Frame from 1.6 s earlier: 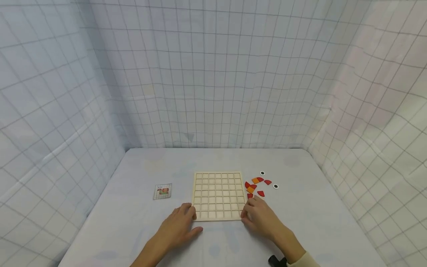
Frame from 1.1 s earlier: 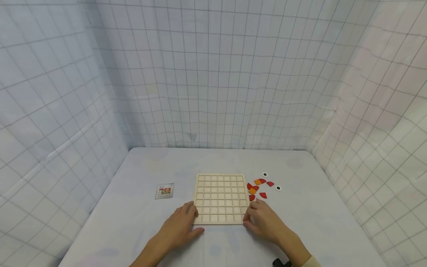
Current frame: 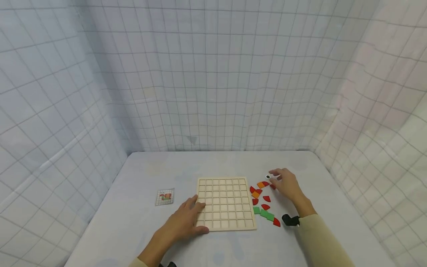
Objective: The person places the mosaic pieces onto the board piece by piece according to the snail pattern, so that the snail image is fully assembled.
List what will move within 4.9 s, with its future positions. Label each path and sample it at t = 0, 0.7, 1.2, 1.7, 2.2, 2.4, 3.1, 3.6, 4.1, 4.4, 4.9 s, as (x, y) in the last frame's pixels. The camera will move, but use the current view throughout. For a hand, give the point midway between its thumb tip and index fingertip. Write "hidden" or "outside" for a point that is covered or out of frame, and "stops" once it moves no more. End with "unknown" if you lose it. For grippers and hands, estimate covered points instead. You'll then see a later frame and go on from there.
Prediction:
white eye tile with black pupil: (268, 177) (268, 177) (267, 176) (252, 176) (226, 183) (216, 186) (211, 187) stops
right hand: (262, 176) (260, 178) (260, 178) (245, 177) (218, 184) (209, 186) (204, 187) (201, 187) (202, 189) (206, 189) (225, 187)

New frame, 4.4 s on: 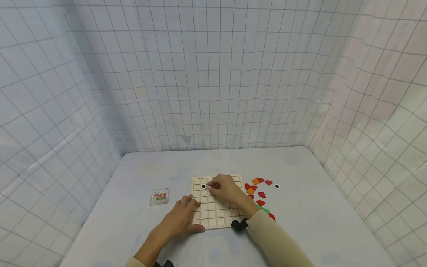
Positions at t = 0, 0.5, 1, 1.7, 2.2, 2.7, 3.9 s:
white eye tile with black pupil: (277, 187) (277, 187) (277, 187) (277, 187) (277, 186) (277, 185) (250, 182)
right hand: (202, 188) (221, 185) (249, 182) (269, 187) (269, 188) (269, 187) (243, 184)

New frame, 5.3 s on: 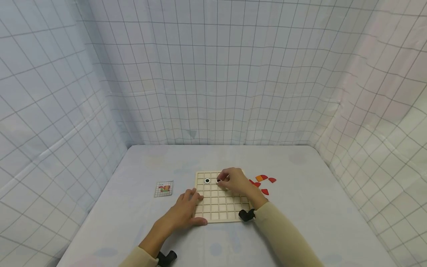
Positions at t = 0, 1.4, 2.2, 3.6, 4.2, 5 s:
right hand: (211, 182) (203, 182) (223, 188) (244, 184) (241, 183) (239, 177)

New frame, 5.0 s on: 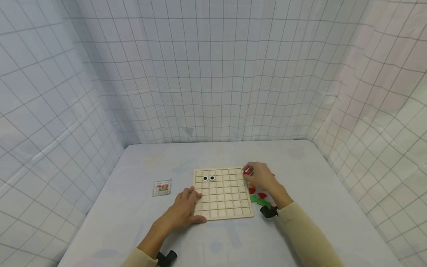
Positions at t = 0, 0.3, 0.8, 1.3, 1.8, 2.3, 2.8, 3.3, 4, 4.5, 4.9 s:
red quarter-circle tile: (246, 173) (238, 174) (224, 180) (214, 186) (211, 187) (212, 187) (213, 184) (209, 184) (205, 185) stops
right hand: (237, 174) (230, 176) (216, 182) (207, 187) (206, 188) (206, 187) (207, 182) (203, 181) (198, 185) (203, 181) (220, 176)

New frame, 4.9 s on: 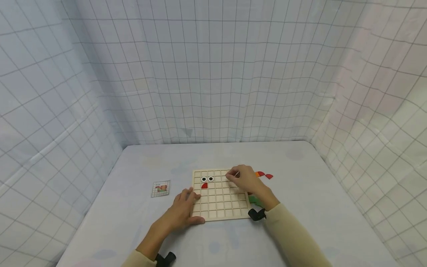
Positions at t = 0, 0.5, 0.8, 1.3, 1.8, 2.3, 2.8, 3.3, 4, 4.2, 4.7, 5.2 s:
red quarter-circle tile: (254, 181) (254, 181) (254, 181) (254, 181) (254, 179) (252, 178) (236, 179) (218, 181) (210, 183) stops
right hand: (219, 177) (243, 182) (248, 183) (246, 182) (247, 182) (245, 179) (229, 179) (211, 180) (203, 181) (203, 182) (203, 183) (206, 185)

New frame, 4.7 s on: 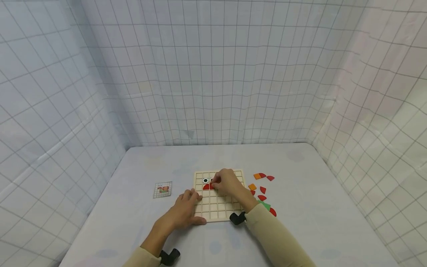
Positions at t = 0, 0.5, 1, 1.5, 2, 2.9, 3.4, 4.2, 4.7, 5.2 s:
green square tile: (253, 200) (253, 200) (253, 200) (253, 200) (253, 200) (254, 201) (254, 200) (242, 197) (228, 196) (219, 195)
right hand: (205, 184) (208, 187) (219, 191) (238, 196) (244, 201) (245, 203) (246, 201) (234, 198) (220, 197) (210, 197)

